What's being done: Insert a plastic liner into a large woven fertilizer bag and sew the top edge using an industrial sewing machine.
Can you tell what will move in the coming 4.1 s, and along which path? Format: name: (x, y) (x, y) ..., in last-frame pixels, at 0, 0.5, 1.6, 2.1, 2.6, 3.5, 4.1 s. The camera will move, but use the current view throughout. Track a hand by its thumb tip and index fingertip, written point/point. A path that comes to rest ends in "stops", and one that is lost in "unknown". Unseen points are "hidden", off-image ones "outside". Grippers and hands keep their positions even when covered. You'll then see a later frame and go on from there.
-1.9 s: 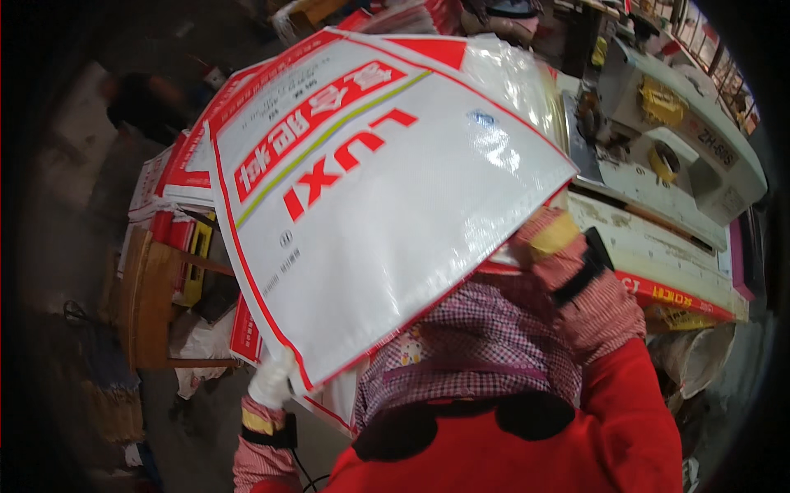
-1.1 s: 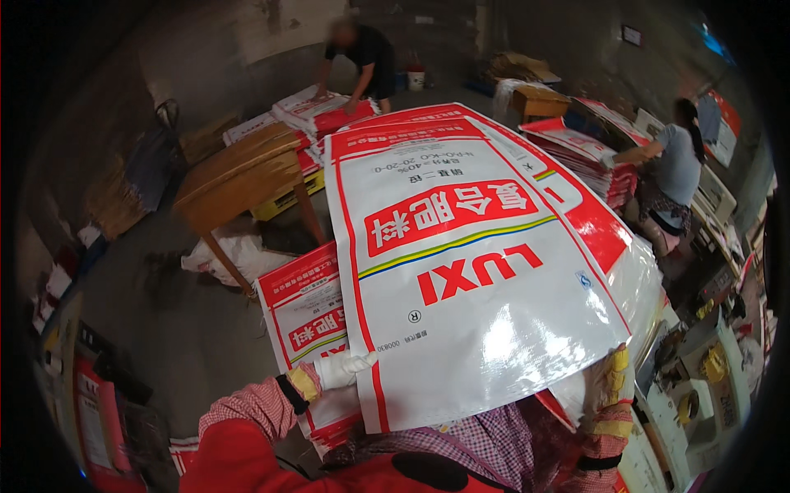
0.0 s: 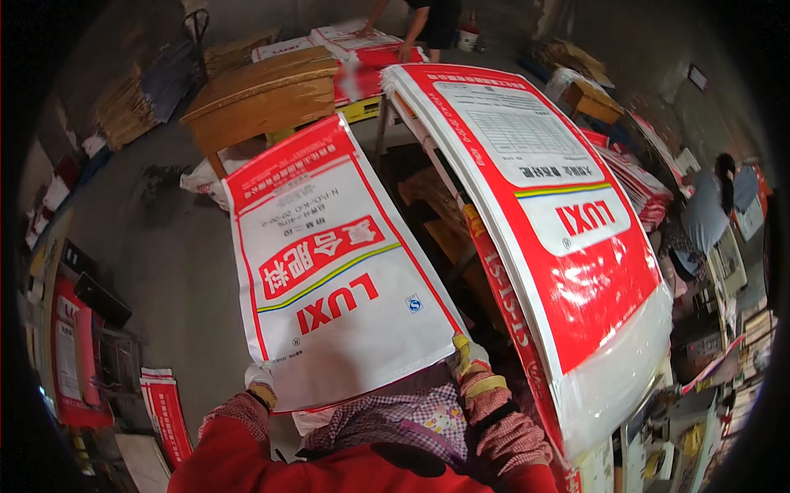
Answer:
red and white LUXI woven bag with liner: (328, 271) (342, 279) (402, 343) stops
red and white LUXI woven bag with liner: (558, 207) (558, 207) (558, 207) (553, 209) (552, 210) (553, 207) (525, 195)
left hand: (270, 362)/(261, 368) (287, 366)/(279, 355) (569, 402)/(591, 375) (596, 365)/(596, 348) (598, 340)/(595, 337) (633, 306)/(619, 306) (567, 352)/(569, 339)
right hand: (461, 330)/(452, 339) (439, 309)/(437, 312) (595, 449)/(590, 436) (616, 429)/(611, 418) (625, 357)/(624, 348) (601, 355)/(598, 358) (555, 312)/(553, 303)

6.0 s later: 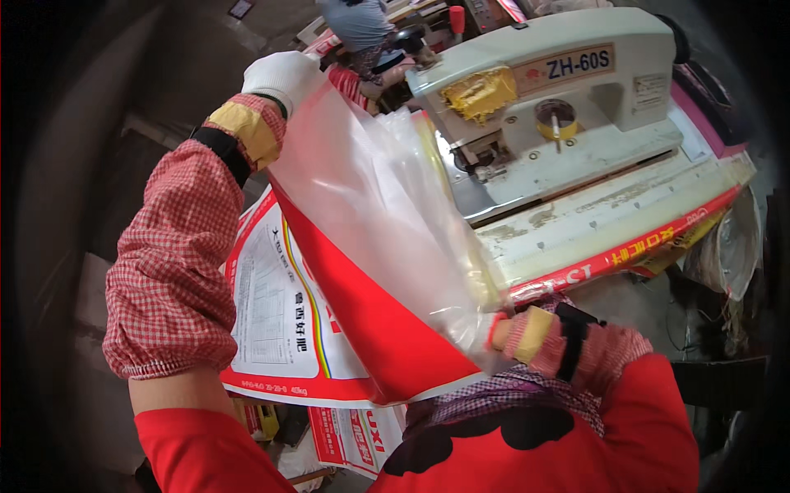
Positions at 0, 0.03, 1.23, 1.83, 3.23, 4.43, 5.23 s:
red and white LUXI woven bag with liner: (339, 290) (344, 289) (419, 294) (422, 287) (419, 207) (397, 186) (399, 144)
left hand: (309, 71)/(307, 69) (310, 72)/(308, 70) (421, 131)/(420, 130) (449, 166)/(453, 161) (497, 316)/(493, 314) (479, 361)/(464, 333) (467, 284)/(448, 256)
right hand: (419, 293)/(417, 272) (432, 291)/(431, 269) (508, 310)/(503, 298) (542, 337)/(550, 326) (462, 207)/(463, 204) (471, 219)/(476, 217) (465, 216)/(471, 214)

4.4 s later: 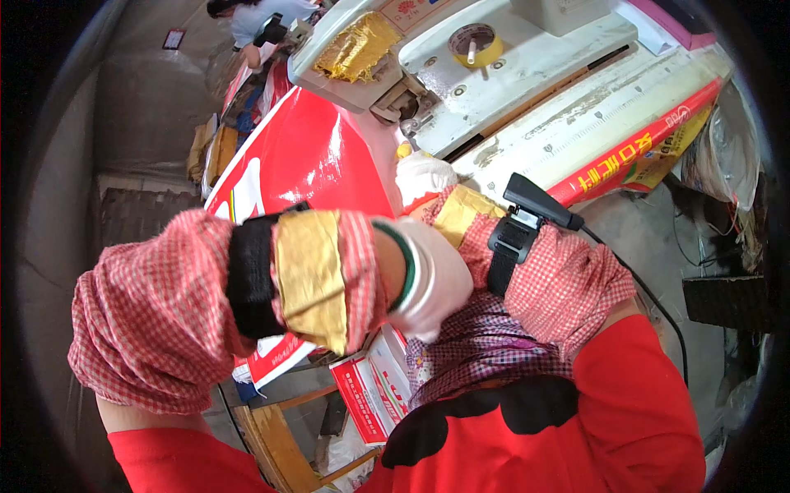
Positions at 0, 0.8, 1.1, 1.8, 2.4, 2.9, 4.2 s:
red and white LUXI woven bag with liner: (309, 179) (303, 135) (308, 214) (264, 117) (295, 199) (255, 142) (240, 252)
left hand: (424, 337)/(403, 310) (385, 260)/(362, 236) (248, 192)/(240, 161) (377, 264)/(342, 247) (470, 327)/(468, 312) (391, 262)/(393, 252) (193, 314)/(178, 305)
right hand: (410, 182)/(417, 178) (407, 179)/(415, 175) (406, 188)/(412, 185) (382, 148)/(388, 148) (397, 175)/(402, 175) (377, 163)/(383, 163) (290, 280)/(295, 281)

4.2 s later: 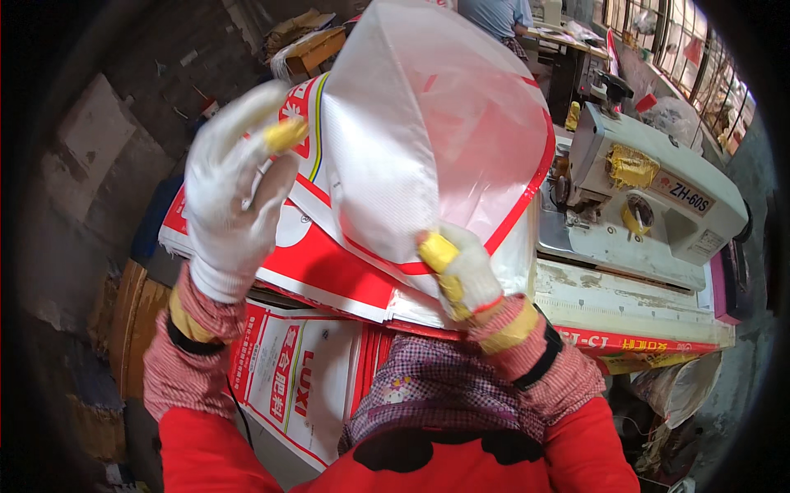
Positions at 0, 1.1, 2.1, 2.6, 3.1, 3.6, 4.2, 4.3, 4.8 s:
red and white LUXI woven bag with liner: (383, 154) (350, 267) (364, 217) (326, 284) (259, 318) (256, 391) (304, 378) (292, 370) (313, 390)
red and white LUXI woven bag with liner: (302, 253) (302, 253) (302, 253) (302, 253) (302, 253) (302, 253) (302, 253) (302, 253) (331, 190)
left hand: (291, 156)/(301, 125) (266, 290)/(279, 275) (266, 225)/(282, 222) (239, 349)/(263, 336) (292, 432)/(310, 430) (334, 480)/(343, 483) (332, 462)/(307, 458) (314, 424)/(289, 412) (411, 258)/(399, 249)
right hand: (417, 235)/(406, 236) (383, 280)/(370, 265) (606, 209)/(604, 198) (539, 277)/(550, 255) (453, 240)/(432, 247) (357, 328)/(359, 340) (393, 336)/(395, 333) (403, 347)/(401, 343) (431, 357)/(418, 352)

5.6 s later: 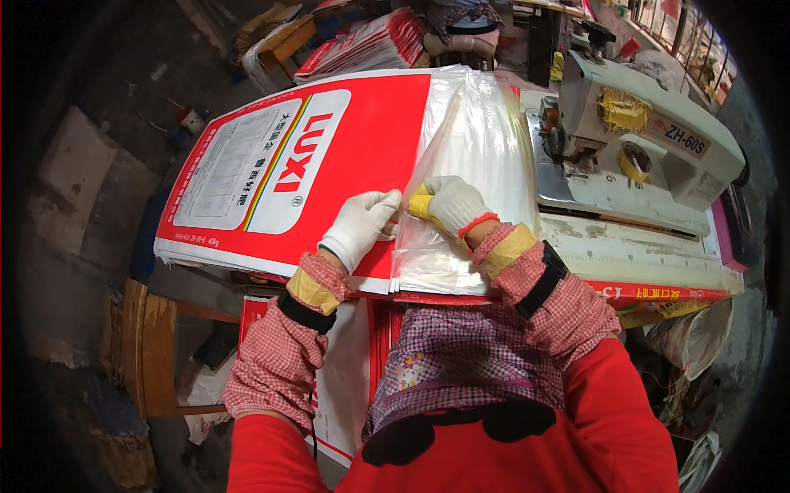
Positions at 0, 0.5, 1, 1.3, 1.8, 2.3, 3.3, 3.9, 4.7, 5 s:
red and white LUXI woven bag with liner: (315, 166) (302, 165) (302, 184) (294, 203) (300, 230) (307, 227) (354, 226) (385, 271) (422, 274) (422, 255)
left hand: (399, 195)/(402, 209) (337, 150)/(340, 150) (342, 319)/(343, 317) (354, 334)/(363, 330) (429, 153)/(429, 150) (423, 54)/(417, 54) (507, 4)/outside (512, 76)/(504, 71) (536, 149)/(541, 143) (523, 123)/(518, 112)
right hand: (410, 203)/(417, 199) (409, 200)/(419, 193) (404, 140)/(397, 139) (418, 126)/(415, 124) (369, 219)/(362, 207) (366, 252)/(355, 240) (527, 252)/(533, 235) (522, 255)/(518, 255) (564, 329)/(569, 325) (553, 296)/(564, 293)

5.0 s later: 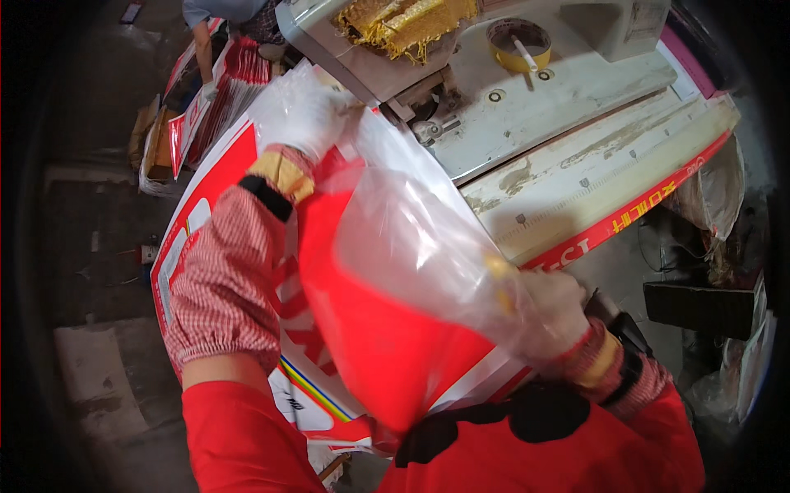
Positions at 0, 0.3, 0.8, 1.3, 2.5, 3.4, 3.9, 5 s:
red and white LUXI woven bag with liner: (352, 308) (311, 255) (324, 301) (316, 238) (266, 252) (295, 215) (279, 198) (175, 182)
left hand: (344, 108)/(335, 98) (268, 49)/(267, 33) (452, 366)/(476, 272) (331, 461)/(318, 439) (417, 417)/(404, 393) (507, 386)/(504, 364) (471, 360)/(466, 357) (215, 354)/(210, 356)
right hand: (486, 310)/(500, 294) (390, 169)/(398, 160) (404, 183)/(380, 147) (399, 169)/(393, 154) (411, 200)/(411, 192) (426, 203)/(426, 195) (415, 185)/(418, 179) (357, 157)/(355, 144)

